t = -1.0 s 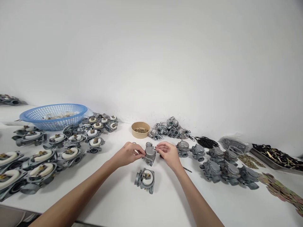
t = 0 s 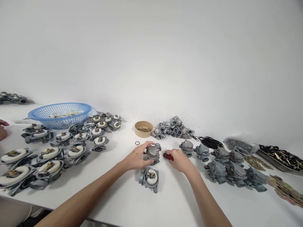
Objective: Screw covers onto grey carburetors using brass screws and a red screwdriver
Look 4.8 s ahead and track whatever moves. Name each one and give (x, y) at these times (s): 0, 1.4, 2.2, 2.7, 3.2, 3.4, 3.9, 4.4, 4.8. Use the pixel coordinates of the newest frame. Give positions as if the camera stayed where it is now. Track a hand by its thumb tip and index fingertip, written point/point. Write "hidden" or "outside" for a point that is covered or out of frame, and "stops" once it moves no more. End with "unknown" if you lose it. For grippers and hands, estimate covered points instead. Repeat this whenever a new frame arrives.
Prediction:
red-handled screwdriver: (170, 158) (166, 140) (164, 134) (163, 136) stops
right hand: (171, 159)/(165, 156) (169, 140)/(172, 127) (164, 132)/(166, 121) (162, 134)/(164, 123) (164, 134)/(162, 123) (162, 135)/(161, 125) (163, 135)/(161, 123) stops

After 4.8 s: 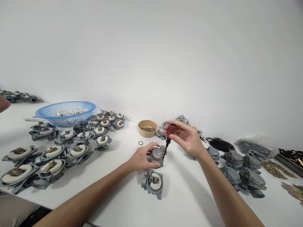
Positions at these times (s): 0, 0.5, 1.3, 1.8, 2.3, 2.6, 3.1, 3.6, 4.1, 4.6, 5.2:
left hand: (160, 165)/(160, 147) (160, 164)/(162, 145) (159, 164)/(164, 151) (159, 164)/(164, 151) (159, 164)/(165, 151) (159, 164)/(164, 151) (160, 164)/(164, 151) (160, 164)/(164, 151) (154, 166)/(157, 147) stops
right hand: (170, 135)/(166, 123) (169, 137)/(166, 124) (167, 138)/(166, 124) (170, 136)/(165, 124) (166, 139)/(166, 125) (166, 140)/(165, 125) (168, 139)/(164, 126) (169, 137)/(165, 125) (173, 132)/(173, 118) (166, 135)/(166, 123) (164, 138)/(161, 124)

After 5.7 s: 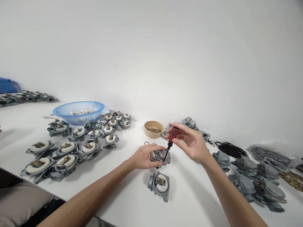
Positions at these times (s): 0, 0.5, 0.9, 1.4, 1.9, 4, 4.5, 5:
left hand: (162, 164)/(165, 150) (164, 167)/(165, 151) (166, 166)/(161, 149) (166, 167)/(161, 147) (164, 165)/(158, 146) (163, 164)/(163, 150) stops

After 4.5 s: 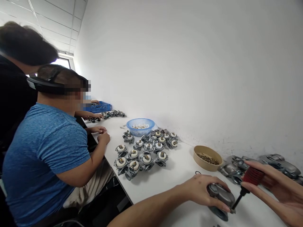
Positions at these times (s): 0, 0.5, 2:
red-handled screwdriver: hidden (247, 186) (248, 212)
left hand: (236, 215)/(231, 191) (235, 215)/(232, 191) (224, 208)/(224, 185)

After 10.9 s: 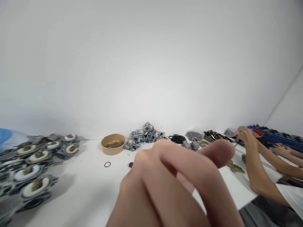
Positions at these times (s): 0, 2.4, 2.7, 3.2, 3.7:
red-handled screwdriver: (132, 165) (144, 168) (143, 167) (142, 167) (140, 168)

